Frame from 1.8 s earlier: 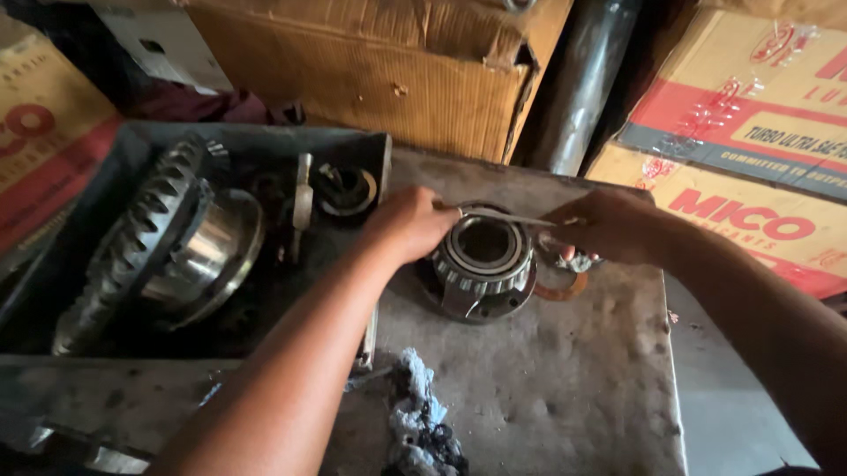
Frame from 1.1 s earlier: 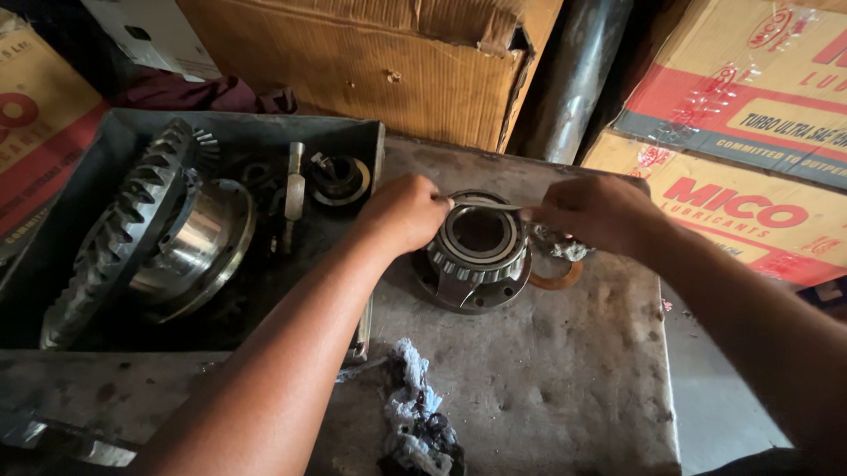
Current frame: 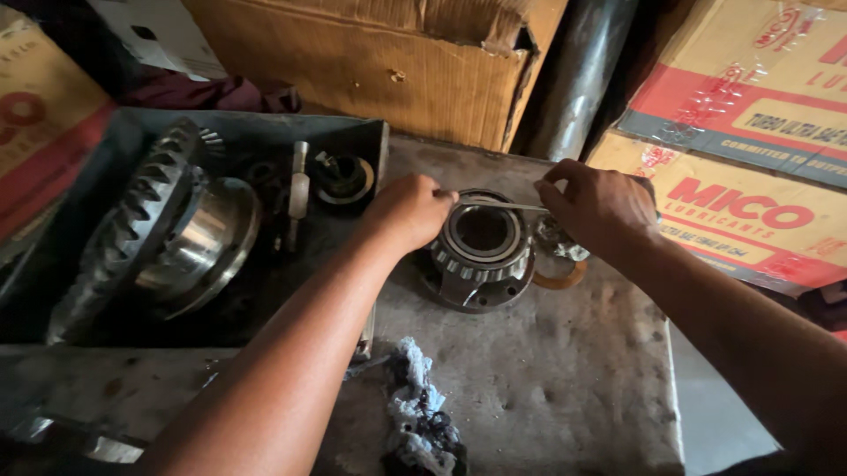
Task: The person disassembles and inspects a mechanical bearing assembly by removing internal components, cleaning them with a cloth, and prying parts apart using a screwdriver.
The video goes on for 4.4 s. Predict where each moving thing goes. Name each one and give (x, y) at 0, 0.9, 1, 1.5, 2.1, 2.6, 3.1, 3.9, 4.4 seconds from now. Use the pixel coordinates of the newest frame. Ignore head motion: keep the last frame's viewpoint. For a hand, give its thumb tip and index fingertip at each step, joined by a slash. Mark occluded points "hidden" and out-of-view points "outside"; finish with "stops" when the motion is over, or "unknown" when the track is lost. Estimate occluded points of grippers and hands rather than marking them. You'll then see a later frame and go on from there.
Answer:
green-handled screwdriver: (543, 209) (558, 217) (562, 210) (560, 214) (560, 213) (564, 208) (558, 216) (563, 211) (568, 209)
right hand: (541, 190)/(553, 186) (564, 183)/(579, 188) (565, 185)/(579, 191) (565, 182)/(580, 187) (561, 184)/(576, 191) (562, 183)/(581, 191) (560, 182)/(577, 187) (562, 177)/(580, 187) (563, 174)/(576, 184)

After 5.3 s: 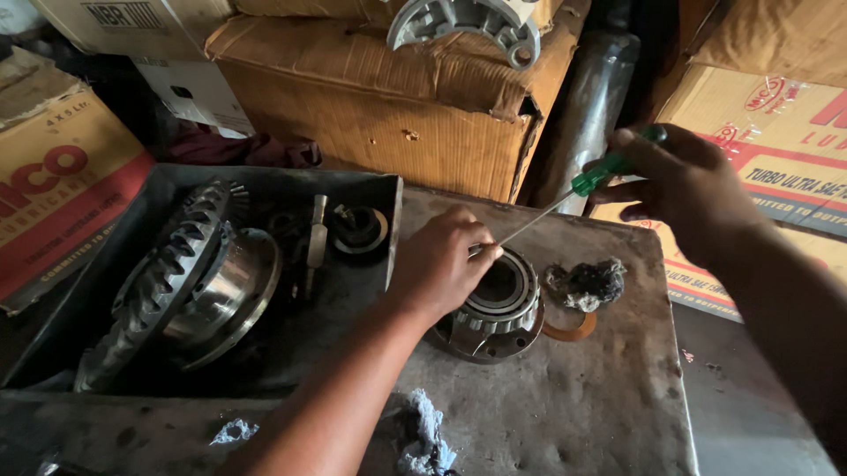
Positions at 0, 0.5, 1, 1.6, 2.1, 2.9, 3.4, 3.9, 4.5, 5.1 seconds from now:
green-handled screwdriver: (569, 194) (565, 219) (560, 255) (559, 258) (557, 259) (559, 252) (581, 207) (562, 212) (468, 335) (438, 309)
left hand: (499, 247)/(485, 242) (475, 255)/(452, 247) (475, 253)/(454, 252) (474, 255)/(455, 251) (477, 255)/(453, 249) (479, 253)/(455, 248) (467, 251)/(460, 251) (472, 257)/(438, 279) (472, 253)/(463, 253) (471, 251)/(457, 256)
right hand: (641, 133)/(620, 141) (623, 136)/(600, 121) (606, 211)/(591, 206) (607, 215)/(592, 220) (610, 215)/(593, 223) (609, 207)/(591, 209) (629, 142)/(618, 97) (589, 154)/(583, 117) (416, 435)/(418, 413) (420, 399)/(383, 353)

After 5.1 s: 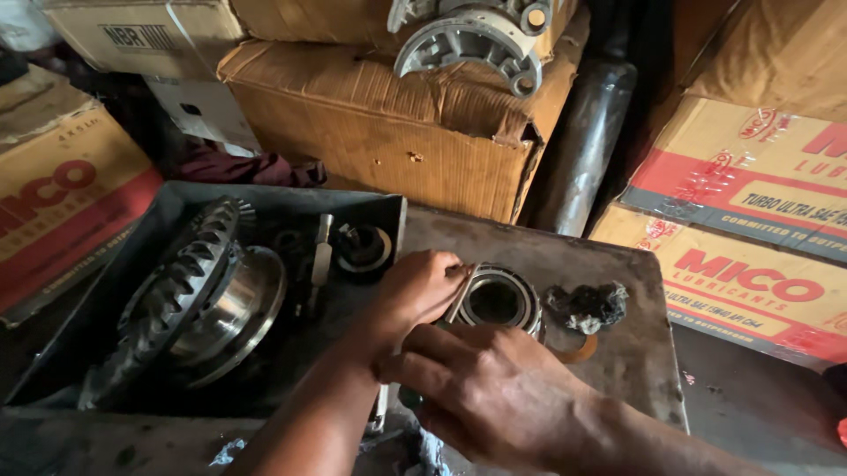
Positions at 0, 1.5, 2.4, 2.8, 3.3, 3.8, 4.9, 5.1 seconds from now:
green-handled screwdriver: (445, 324) (449, 335) (608, 235) (558, 267) (573, 246) (562, 276) (556, 273) (553, 279)
right hand: (426, 414)/(391, 367) (436, 380)/(416, 339) (650, 174)/(637, 184) (600, 229)/(587, 220) (620, 193)/(606, 170) (608, 229)/(592, 230) (601, 234)/(591, 235) (600, 235)/(587, 235)

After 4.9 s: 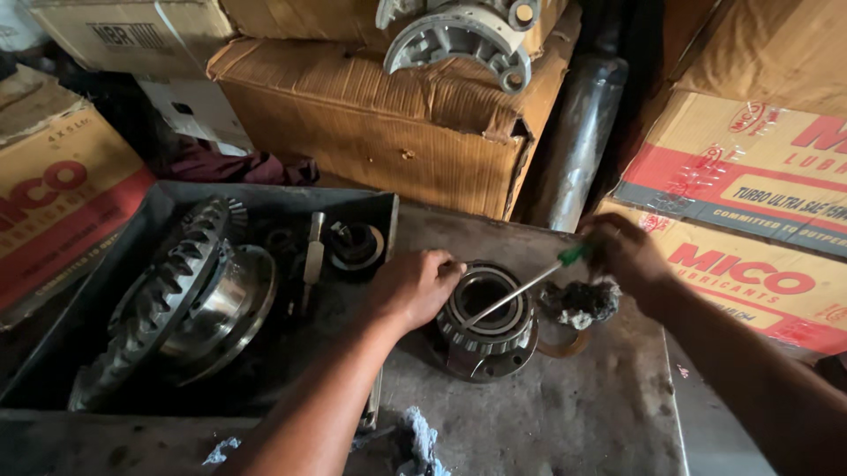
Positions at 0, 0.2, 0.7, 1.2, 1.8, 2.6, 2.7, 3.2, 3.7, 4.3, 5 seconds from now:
green-handled screwdriver: (551, 268) (547, 275) (569, 230) (514, 255) (518, 253) (519, 233) (528, 234) (533, 236) (554, 247) (532, 263) (523, 267)
left hand: (463, 265)/(453, 264) (466, 264)/(455, 265) (464, 272)/(454, 271) (458, 270)/(449, 263) (474, 287)/(451, 260) (517, 274)/(507, 272) (519, 279)/(511, 270) (488, 284)/(469, 235) (481, 276)/(456, 265) (474, 270)/(452, 264) (477, 269)/(454, 260)
right hand: (596, 229)/(585, 230) (594, 230)/(581, 230) (626, 180)/(618, 149) (540, 236)/(536, 203) (495, 243)/(479, 224) (500, 236)/(507, 152) (484, 242)/(485, 182) (500, 221)/(489, 228) (583, 144)/(534, 171) (548, 178)/(517, 208) (506, 207)/(489, 231)

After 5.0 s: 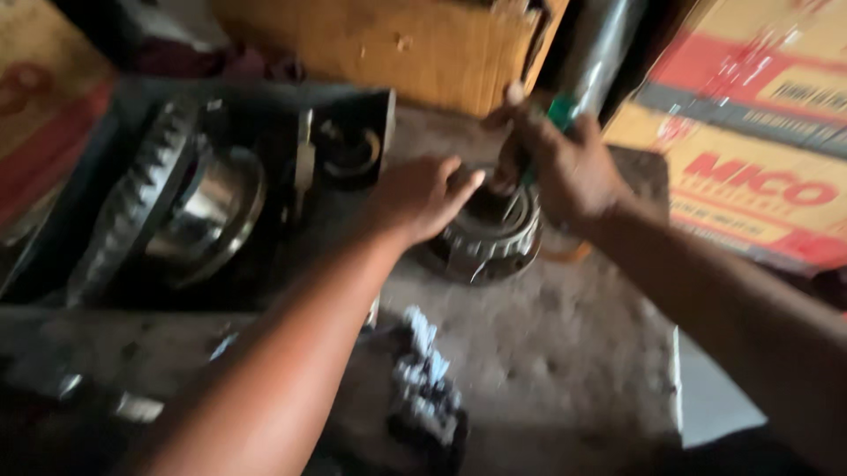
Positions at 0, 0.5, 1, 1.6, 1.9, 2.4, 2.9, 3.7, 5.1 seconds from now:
green-handled screwdriver: (532, 169) (519, 214) (516, 213) (512, 194) (515, 185) (523, 180) (593, 153) (563, 209) (563, 209)
dark greasy wad of cloth: (566, 225) (566, 225) (566, 225) (566, 225) (566, 225) (566, 225) (566, 225) (598, 237) (507, 185)
left hand: (478, 180)/(453, 173) (481, 193)/(455, 182) (466, 185)/(452, 186) (471, 190)/(455, 186) (479, 199)/(458, 185) (481, 200)/(457, 172) (478, 198)/(452, 172) (481, 195)/(459, 174) (464, 182)/(454, 185)
right hand: (515, 95)/(493, 131) (532, 106)/(498, 130) (508, 176)/(512, 171) (478, 209)/(491, 191) (476, 198)/(489, 190) (476, 185)/(489, 174) (568, 161)/(576, 153) (568, 250)/(563, 234) (525, 180)/(534, 174)

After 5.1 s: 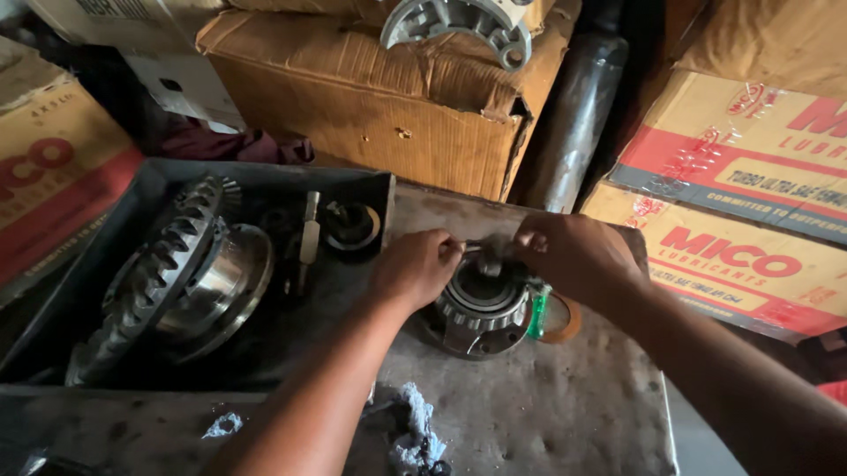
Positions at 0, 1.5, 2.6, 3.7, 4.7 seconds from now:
dark greasy wad of cloth: (500, 255) (538, 246) (522, 279) (513, 256) (531, 231)
left hand: (461, 248)/(451, 249) (465, 258)/(438, 267) (463, 245)/(445, 257) (469, 245)/(449, 255) (477, 246)/(453, 233)
right hand: (516, 248)/(524, 241) (540, 225)/(536, 224) (514, 278)/(544, 295) (500, 260)/(516, 264) (528, 215)/(532, 214)

